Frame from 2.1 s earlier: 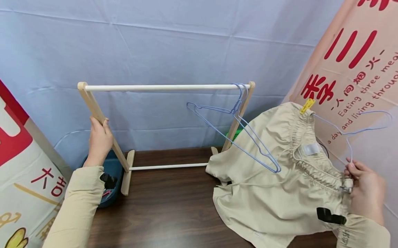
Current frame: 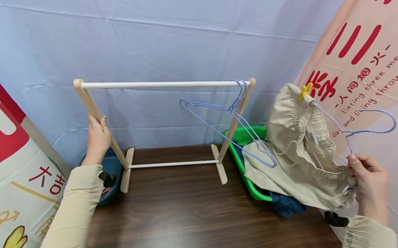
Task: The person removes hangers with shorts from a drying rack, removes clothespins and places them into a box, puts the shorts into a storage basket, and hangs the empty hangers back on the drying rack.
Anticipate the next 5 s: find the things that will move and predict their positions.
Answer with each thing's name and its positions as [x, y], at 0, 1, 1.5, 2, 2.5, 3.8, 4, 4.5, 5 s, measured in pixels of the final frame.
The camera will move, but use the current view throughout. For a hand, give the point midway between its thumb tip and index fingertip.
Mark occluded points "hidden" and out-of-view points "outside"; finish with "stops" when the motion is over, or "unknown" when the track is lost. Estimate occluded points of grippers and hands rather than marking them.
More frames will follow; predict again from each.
beige shorts: [298, 158] [283, 165] [276, 168] [275, 169] [274, 170] [274, 170] stops
light blue wire hanger: [338, 138] [295, 155] [280, 161] [278, 164] [277, 165] [285, 167] [284, 167] [279, 170] [280, 171]
yellow clothespin: [305, 91] [258, 128] [241, 142] [240, 145] [240, 145] [242, 154] [240, 156] [236, 161] [236, 163]
gray clothespin: [348, 189] hidden hidden hidden hidden [342, 193] [342, 192] [338, 188] [337, 188]
left hand: [104, 114] [105, 114] [105, 114] [105, 114] [106, 113] [153, 134] [175, 143] [222, 162] [240, 159]

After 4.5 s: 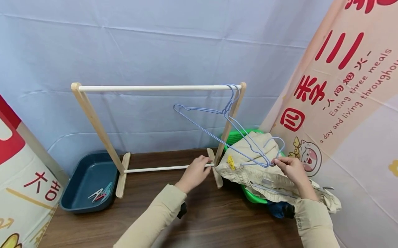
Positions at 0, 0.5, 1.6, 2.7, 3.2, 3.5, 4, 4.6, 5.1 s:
yellow clothespin: [231, 163] [230, 165] [226, 171] [227, 166] [215, 161] [202, 154] [164, 151] [130, 160] [114, 170]
left hand: [216, 164] [233, 161] [226, 173] [226, 167] [216, 161] [202, 155] [169, 154] [133, 162] [118, 170]

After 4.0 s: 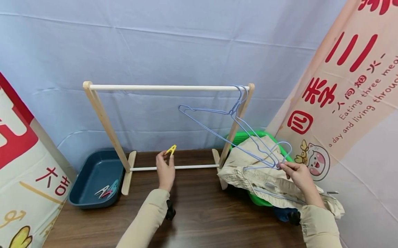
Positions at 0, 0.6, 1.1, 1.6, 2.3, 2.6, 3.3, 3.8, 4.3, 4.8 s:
yellow clothespin: [170, 150] [137, 159] [120, 168] [111, 177] [113, 182] stops
left hand: [174, 153] [139, 160] [124, 168] [115, 178] [115, 185] [115, 185] [119, 173] [164, 161] [213, 168] [233, 169]

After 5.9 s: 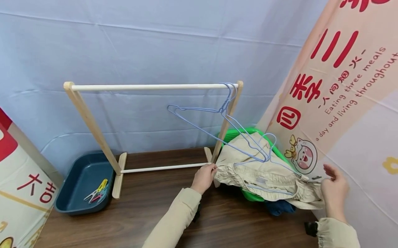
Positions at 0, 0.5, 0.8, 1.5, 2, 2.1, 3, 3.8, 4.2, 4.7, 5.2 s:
beige shorts: [264, 176] [264, 175] [264, 175] [271, 173] [274, 170] [275, 169] [267, 169] [261, 167] [263, 163] [264, 165] [264, 166]
light blue wire hanger: [269, 167] [267, 166] [265, 164] [276, 160] [281, 152] [283, 147] [259, 147] [245, 150] [241, 151] stops
gray clothespin: [316, 178] [315, 179] [314, 176] [328, 177] [331, 169] [331, 167] [293, 157] [269, 169] [265, 173] [259, 177] [255, 175]
left hand: [222, 170] [220, 168] [218, 165] [217, 164] [221, 160] [222, 160] [241, 157] [268, 169] [267, 177] [261, 174] [258, 173]
right hand: [329, 171] [311, 183] [312, 184] [327, 182] [332, 175] [332, 173] [300, 163] [276, 179] [271, 182] [269, 183] [267, 182]

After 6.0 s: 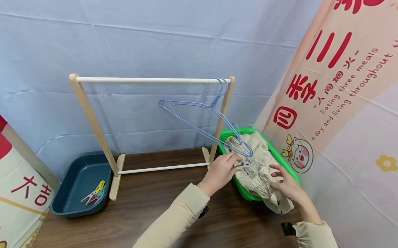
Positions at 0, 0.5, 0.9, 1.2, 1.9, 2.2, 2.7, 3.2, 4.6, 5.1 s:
beige shorts: [259, 172] [258, 172] [256, 171] [257, 171] [256, 170] [257, 171] [256, 171] [257, 172] [267, 172] [270, 172]
light blue wire hanger: [244, 154] [246, 155] [249, 154] [253, 153] [256, 152] [257, 152] [257, 152] [258, 152] [273, 149] [275, 151]
gray clothespin: [243, 165] [212, 153] [174, 152] [151, 154] [105, 168] [96, 179] [97, 187] [98, 188] [102, 184] [102, 184]
left hand: [245, 164] [215, 153] [178, 152] [156, 154] [109, 169] [100, 180] [97, 192] [98, 192] [141, 158] [165, 156]
right hand: [274, 175] [274, 175] [273, 173] [275, 171] [278, 171] [279, 172] [279, 173] [282, 173] [307, 170] [314, 168]

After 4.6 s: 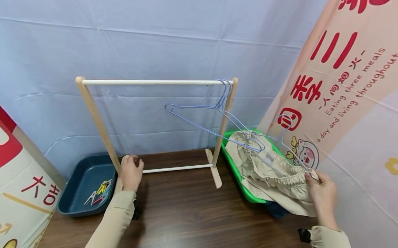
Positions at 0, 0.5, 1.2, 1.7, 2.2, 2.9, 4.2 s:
light blue wire hanger: [277, 151] [280, 152] [279, 159] [273, 166] [271, 166] [270, 164] hidden
left hand: [145, 159] [169, 158] [193, 160] [216, 161] [232, 162] [231, 164] [225, 162]
right hand: [313, 172] [319, 170] [323, 173] [313, 174] [310, 172] [314, 169] unknown

